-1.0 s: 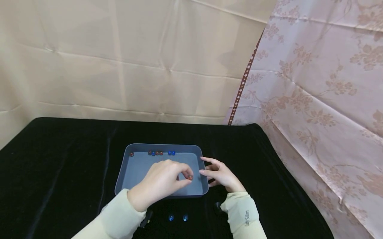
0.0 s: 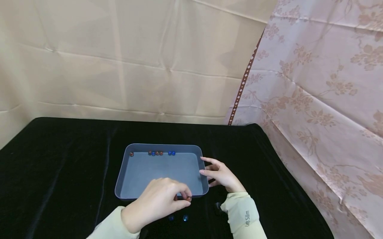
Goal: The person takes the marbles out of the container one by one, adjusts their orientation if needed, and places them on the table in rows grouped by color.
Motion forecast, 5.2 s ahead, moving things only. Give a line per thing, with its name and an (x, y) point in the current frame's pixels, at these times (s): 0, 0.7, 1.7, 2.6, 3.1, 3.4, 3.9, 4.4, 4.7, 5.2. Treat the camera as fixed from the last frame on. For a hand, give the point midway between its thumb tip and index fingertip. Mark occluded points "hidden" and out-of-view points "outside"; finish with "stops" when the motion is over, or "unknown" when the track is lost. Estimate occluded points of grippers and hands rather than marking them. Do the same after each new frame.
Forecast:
amber glass marble: (189, 199) (187, 208) (187, 220) (186, 228) stops
left hand: (191, 201) (188, 211) (190, 224) (189, 231) (187, 231) (187, 232) (186, 232) (187, 232) (187, 231) (186, 227)

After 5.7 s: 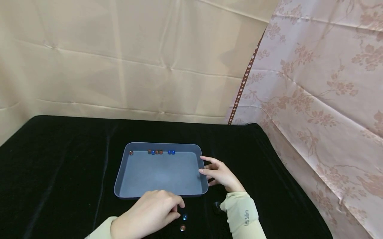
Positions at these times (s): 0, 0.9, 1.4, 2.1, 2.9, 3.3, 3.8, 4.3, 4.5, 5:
left hand: (183, 213) (170, 185) (164, 179) (163, 178) (159, 174) (148, 167) (136, 159) (132, 154) stops

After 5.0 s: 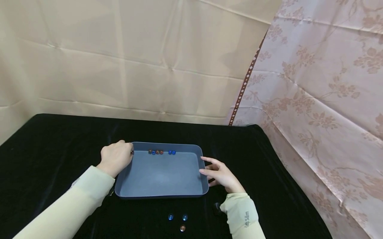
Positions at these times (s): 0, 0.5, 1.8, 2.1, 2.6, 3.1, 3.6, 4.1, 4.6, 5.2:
amber glass marble: (132, 153) (132, 153) (138, 156) (140, 159) (146, 167) (154, 173) (161, 179) (167, 184) (170, 192) (173, 207)
left hand: (132, 154) (132, 155) (138, 158) (141, 162) (148, 170) (155, 177) (163, 181) (171, 187) (174, 195) (176, 210)

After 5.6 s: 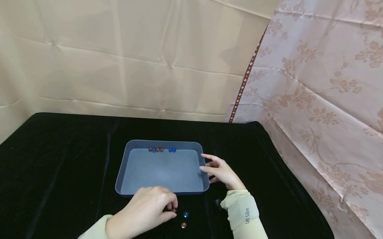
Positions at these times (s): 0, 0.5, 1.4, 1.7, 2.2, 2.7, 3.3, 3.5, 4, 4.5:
amber glass marble: (174, 210) (173, 216) (172, 223) stops
left hand: (177, 213) (177, 220) (176, 227) (175, 226) (175, 225) (175, 223) (171, 207) (168, 199) (163, 176) (162, 156)

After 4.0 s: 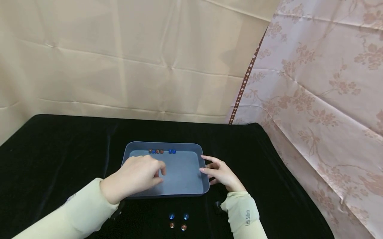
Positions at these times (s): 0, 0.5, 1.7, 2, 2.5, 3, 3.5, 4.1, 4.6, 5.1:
amber glass marble: (150, 151) hidden hidden hidden hidden hidden hidden (157, 152) (164, 158) (168, 164)
left hand: (164, 178) (162, 158) (150, 148) (150, 148) (149, 150) (149, 153) (151, 153) (155, 155) (165, 159) (170, 165)

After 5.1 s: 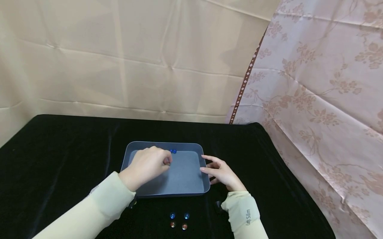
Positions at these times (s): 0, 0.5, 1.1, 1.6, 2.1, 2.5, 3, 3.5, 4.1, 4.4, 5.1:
amber glass marble: (169, 164) (171, 174) (170, 191) (167, 210) (165, 220) (162, 222) stops
left hand: (171, 165) (173, 176) (173, 194) (170, 215) (168, 225) (165, 227) (164, 226) (163, 226) (163, 225) (159, 223) (153, 199)

